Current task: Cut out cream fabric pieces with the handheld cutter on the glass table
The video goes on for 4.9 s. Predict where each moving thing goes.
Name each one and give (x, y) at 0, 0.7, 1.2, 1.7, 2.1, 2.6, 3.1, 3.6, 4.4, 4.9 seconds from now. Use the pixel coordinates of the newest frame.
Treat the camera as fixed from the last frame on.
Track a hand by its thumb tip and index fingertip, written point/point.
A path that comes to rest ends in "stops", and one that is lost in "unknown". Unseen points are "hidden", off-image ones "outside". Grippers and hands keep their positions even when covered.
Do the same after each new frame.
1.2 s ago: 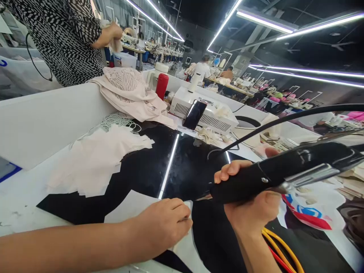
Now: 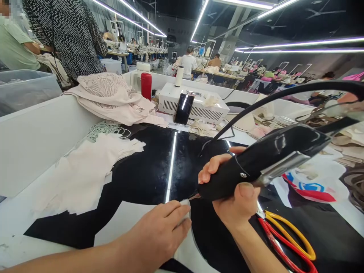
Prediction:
black handheld cutter: (266, 160) (268, 160) (271, 160) (267, 162) (265, 161) (266, 162) (263, 164) (291, 179) (350, 210) (337, 209)
cream fabric piece: (151, 231) (148, 233) (148, 233) (149, 233) (148, 233) (149, 233) (149, 233) (143, 218) (142, 215) (141, 211)
left hand: (181, 224)/(188, 221) (187, 227)/(189, 216) (186, 229)/(190, 217) (186, 228)/(190, 218) (185, 226)/(190, 217) (184, 226)/(189, 217) (184, 224)/(188, 215) (189, 219)/(184, 215) (193, 235)/(198, 227) (194, 246)/(198, 228)
right hand: (244, 184)/(231, 153) (239, 183)/(232, 153) (247, 184)/(235, 152) (231, 175)/(229, 153) (228, 177)/(229, 153) (230, 179)/(230, 154) (234, 185)/(230, 156) unknown

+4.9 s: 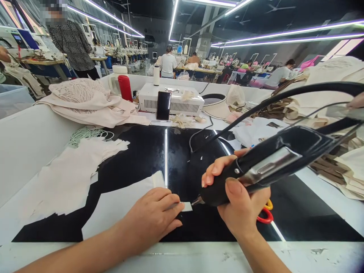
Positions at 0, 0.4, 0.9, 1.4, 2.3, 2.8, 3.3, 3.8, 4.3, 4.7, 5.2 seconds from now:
black handheld cutter: (268, 163) (262, 162) (275, 170) (277, 172) (250, 162) (242, 161) (255, 167) (255, 177) (261, 183) (266, 178) (255, 153)
cream fabric piece: (131, 203) (131, 204) (131, 204) (131, 204) (135, 204) (135, 204) (135, 205) (135, 205) (135, 204) (133, 206) (161, 203)
left hand: (181, 223)/(183, 207) (182, 221)/(184, 207) (181, 220)/(184, 206) (177, 212)/(183, 211) (177, 215)/(179, 217) (178, 215)/(179, 219) (177, 214)/(179, 219) (173, 212)/(178, 217) (172, 211)/(178, 218) (171, 208)/(177, 211) (158, 203)/(163, 207)
right hand: (224, 174)/(235, 156) (222, 174)/(233, 156) (231, 181)/(241, 161) (230, 184)/(240, 163) (215, 173)/(226, 155) (204, 171)/(218, 156) (216, 172)/(231, 158) (219, 187)/(230, 165) (228, 186)/(240, 166) (226, 183)/(240, 165) (223, 157)/(234, 149)

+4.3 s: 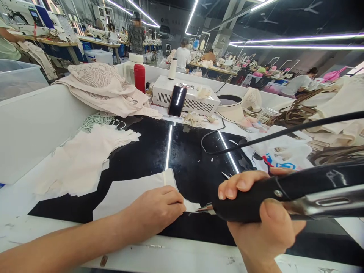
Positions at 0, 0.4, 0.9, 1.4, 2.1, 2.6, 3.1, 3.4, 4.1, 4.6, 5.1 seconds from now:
black handheld cutter: (301, 195) (308, 190) (286, 161) (260, 153) (247, 154) (256, 161) (262, 171) (274, 169) (282, 175) (295, 194) (274, 179)
cream fabric piece: (142, 196) (141, 197) (168, 197) (166, 212) (160, 215) (160, 217) (160, 218) (158, 220) (157, 209) (158, 209) (162, 215)
left hand: (179, 207)/(184, 215) (179, 204)/(184, 208) (165, 198)/(168, 202) (184, 205)/(191, 189) (178, 208)/(180, 193) (180, 210)/(182, 193) (181, 213)/(187, 192) (174, 208)/(174, 200) (162, 183)/(177, 187) (166, 183)/(174, 186) (166, 190)/(176, 189)
right hand: (261, 193)/(270, 173) (256, 189)/(270, 172) (250, 161)/(259, 154) (230, 155)/(240, 156) (218, 157)/(227, 154) (220, 164)/(235, 157) (222, 173)/(235, 164) (230, 174)/(241, 161) (239, 184)/(244, 163) (252, 196)/(256, 175) (245, 179)/(253, 159)

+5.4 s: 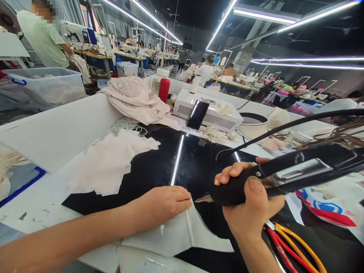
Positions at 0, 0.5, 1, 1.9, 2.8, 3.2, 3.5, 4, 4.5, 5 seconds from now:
black handheld cutter: (287, 173) (280, 170) (294, 183) (320, 198) (325, 210) outside outside outside outside outside
cream fabric piece: (175, 231) (174, 231) (174, 232) (173, 233) (174, 231) (167, 221) stops
left hand: (183, 206)/(191, 206) (181, 205)/(190, 208) (178, 205)/(189, 209) (180, 217)/(191, 224) (182, 223)/(195, 225) (196, 229)/(204, 233) (197, 235)/(205, 240) (192, 238)/(205, 244) stops
right hand: (245, 172)/(258, 162) (237, 170)/(251, 162) (245, 179)/(262, 170) (264, 195)/(274, 180) (264, 203)/(278, 190) (311, 236)/(320, 214) (313, 242)/(324, 221) (303, 238)/(308, 211) (297, 229)/(303, 206) (296, 229)/(303, 207)

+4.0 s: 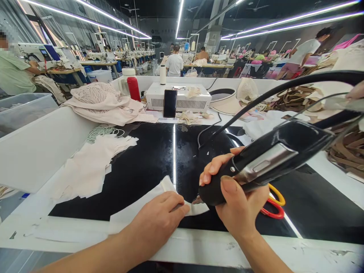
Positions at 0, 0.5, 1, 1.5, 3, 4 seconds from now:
black handheld cutter: (264, 161) (262, 158) (261, 158) (251, 155) hidden hidden
cream fabric piece: (152, 205) (151, 205) (151, 205) (151, 205) (165, 153) (160, 143)
left hand: (178, 211)/(189, 211) (176, 210)/(190, 210) (177, 210)/(191, 210) (177, 210)/(190, 209) (155, 134)/(156, 131) (106, 149)/(103, 147)
right hand: (220, 173)/(232, 154) (217, 168)/(229, 152) (218, 169)/(230, 153) (209, 165)/(223, 150) (170, 148)/(171, 149) (159, 161)/(159, 161)

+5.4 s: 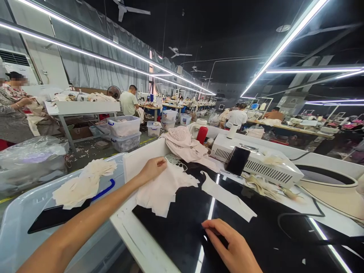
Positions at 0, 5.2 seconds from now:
cream fabric piece: (163, 187) (214, 243)
right hand: (206, 227)/(202, 229) (254, 260)/(235, 247)

